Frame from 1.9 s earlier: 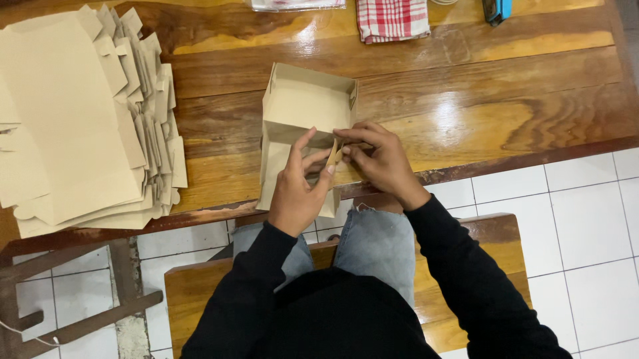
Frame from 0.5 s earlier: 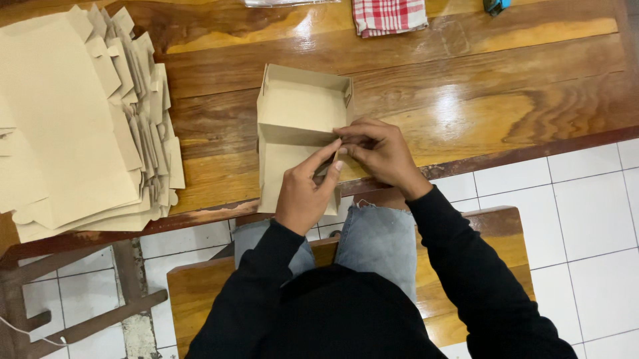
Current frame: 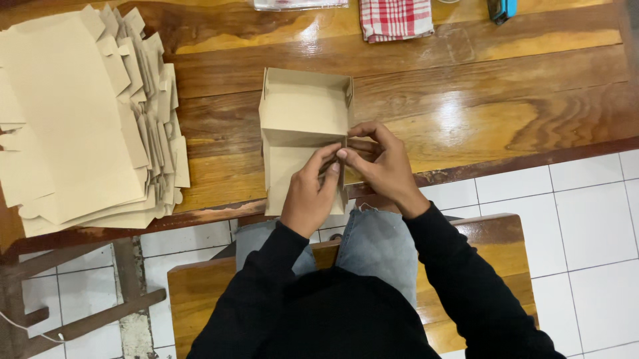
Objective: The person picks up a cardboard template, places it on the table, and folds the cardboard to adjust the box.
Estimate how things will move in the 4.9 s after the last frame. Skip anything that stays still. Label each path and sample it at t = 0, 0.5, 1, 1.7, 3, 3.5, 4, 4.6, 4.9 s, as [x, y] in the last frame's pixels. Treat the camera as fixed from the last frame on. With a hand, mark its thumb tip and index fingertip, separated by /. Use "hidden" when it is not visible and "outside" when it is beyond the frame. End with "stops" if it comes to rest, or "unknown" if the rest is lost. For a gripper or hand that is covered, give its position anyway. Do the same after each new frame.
brown cardboard box: [306, 138] [301, 141] [299, 140] [303, 143] [304, 139] [312, 141] [318, 144] [315, 127] [314, 127]
left hand: [334, 163]/[340, 142] [245, 138]/[216, 108] [260, 150]/[233, 117] [277, 169]/[234, 119] [275, 167]/[223, 114] [294, 166]/[227, 118] [287, 164]/[233, 102] [279, 144]/[231, 81] [283, 144]/[228, 82]
right hand: [343, 151]/[351, 129] [340, 144]/[348, 129] [278, 188]/[282, 166] [295, 172]/[288, 155] [289, 172]/[276, 158] [306, 170]/[305, 156] [352, 154]/[367, 164] [346, 129]/[356, 150] [337, 133]/[359, 152]

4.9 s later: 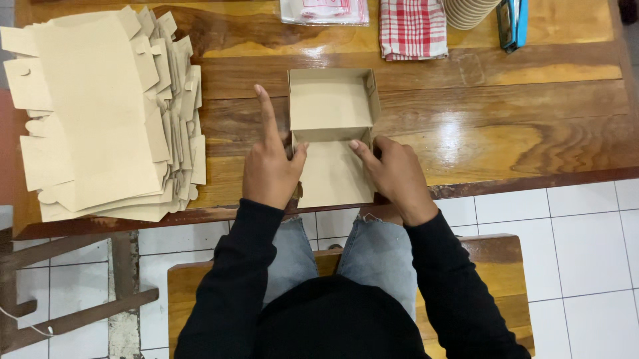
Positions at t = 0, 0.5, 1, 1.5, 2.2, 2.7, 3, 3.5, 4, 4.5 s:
brown cardboard box: [332, 136] [332, 133] [333, 135] [333, 133] [336, 125] [331, 126] stops
left hand: [302, 149]/[257, 87] [327, 161]/[278, 115] [296, 186]/[292, 148] [320, 211]/[308, 168] [309, 184]/[303, 160] [377, 159]/[363, 150] [367, 153]/[357, 124] [362, 153]/[344, 112] [371, 153]/[344, 110] [373, 152]/[347, 104]
right hand: [354, 143]/[371, 163] [369, 186]/[380, 175] [374, 180]/[389, 142] [376, 197]/[374, 148] [367, 176]/[377, 152] [373, 177]/[378, 151] [375, 170]/[369, 163] [371, 175]/[366, 169] [371, 175]/[365, 166] [370, 180]/[381, 160]

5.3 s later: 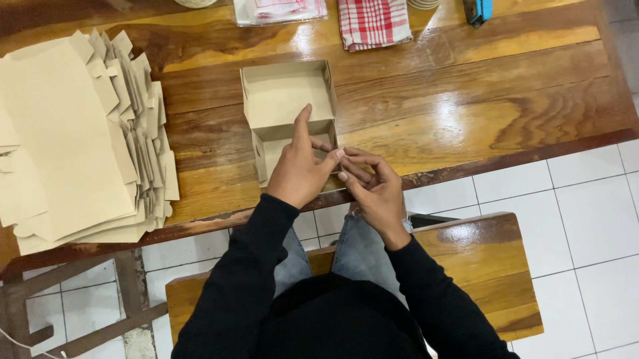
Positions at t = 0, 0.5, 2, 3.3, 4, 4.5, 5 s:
brown cardboard box: [292, 124] [292, 124] [302, 120] [311, 116] [315, 112] stops
left hand: [338, 153]/[307, 107] [308, 152]/[291, 125] [286, 185]/[275, 164] [295, 178]/[286, 163] [297, 178]/[288, 159] [298, 174]/[285, 163] [296, 171]/[289, 161]
right hand: [340, 175]/[352, 158] [329, 167]/[336, 162] [285, 156]/[268, 120] [295, 157]/[285, 125] [286, 151]/[290, 113] [289, 148]/[293, 118] [293, 150]/[296, 122]

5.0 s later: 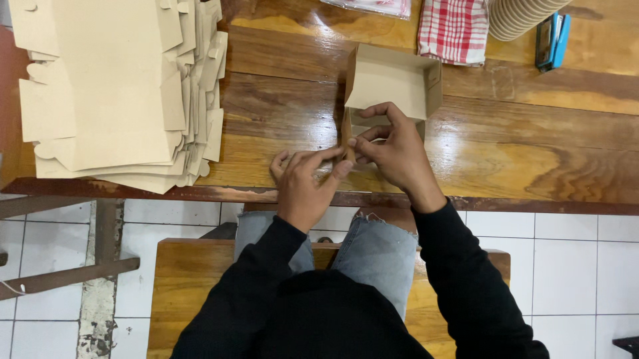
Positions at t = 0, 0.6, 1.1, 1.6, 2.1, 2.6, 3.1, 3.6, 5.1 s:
brown cardboard box: [390, 111] [393, 112] [395, 112] [396, 113] [390, 115] [386, 120] [380, 124] [377, 128] [376, 151]
left hand: [350, 164]/[341, 152] [344, 162]/[337, 139] [344, 164]/[328, 132] [354, 177]/[316, 125] [362, 172]/[317, 117] [337, 149]/[317, 83] [346, 144]/[312, 81] [330, 144]/[317, 83] [337, 179]/[355, 152]
right hand: [355, 143]/[362, 116] [355, 147]/[363, 118] [355, 153]/[359, 125] [356, 148]/[360, 122] [390, 133]/[396, 122] [405, 163]/[420, 141] [402, 168]/[419, 143] [407, 156]/[426, 127] [415, 181]/[421, 144]

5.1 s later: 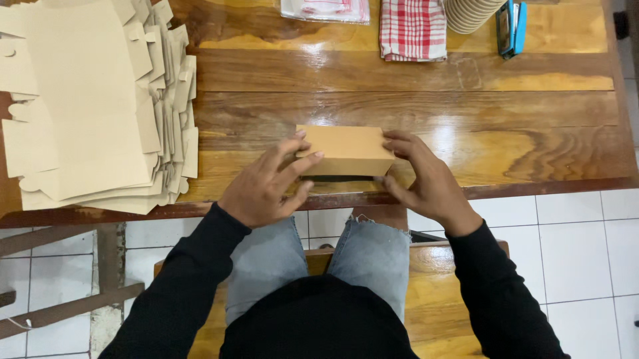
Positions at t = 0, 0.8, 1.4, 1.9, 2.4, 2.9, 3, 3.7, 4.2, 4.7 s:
brown cardboard box: [342, 152] [341, 147] [339, 143] [339, 140] [338, 140] [338, 141] [339, 141] [338, 148] [332, 139] [331, 140]
left hand: [309, 183]/[321, 155] [310, 169]/[302, 121] [306, 160]/[307, 130] [306, 159]/[302, 122] [303, 155]/[301, 122] [305, 158]/[304, 126] [304, 160]/[305, 130] [317, 176]/[312, 127] [320, 164]/[308, 159] [312, 157]/[287, 105]
right hand: [386, 177]/[385, 140] [376, 154]/[389, 131] [371, 148]/[390, 137] [370, 148]/[383, 138] [375, 145]/[382, 136] [373, 141]/[381, 132] [373, 140]/[387, 126] [373, 167]/[369, 119] [340, 178]/[362, 150] [363, 152]/[383, 121]

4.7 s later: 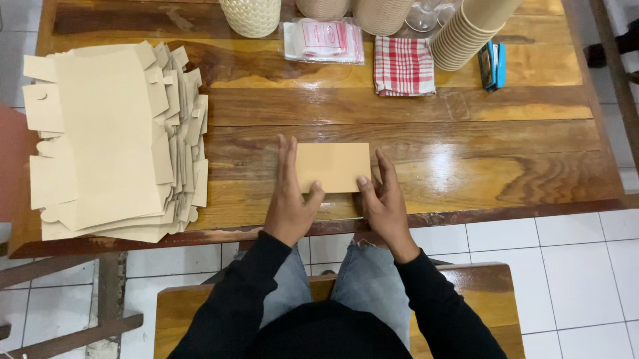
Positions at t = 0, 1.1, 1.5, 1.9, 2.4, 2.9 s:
left hand: [316, 184]/[292, 137] [316, 182]/[302, 146] [312, 173]/[296, 140] [308, 169]/[304, 139] [298, 155]/[297, 133] [295, 150]/[299, 132]
right hand: [363, 178]/[380, 150] [351, 181]/[365, 146] [343, 180]/[372, 137] [359, 168]/[370, 134] [366, 153]/[367, 125] [371, 152]/[368, 130]

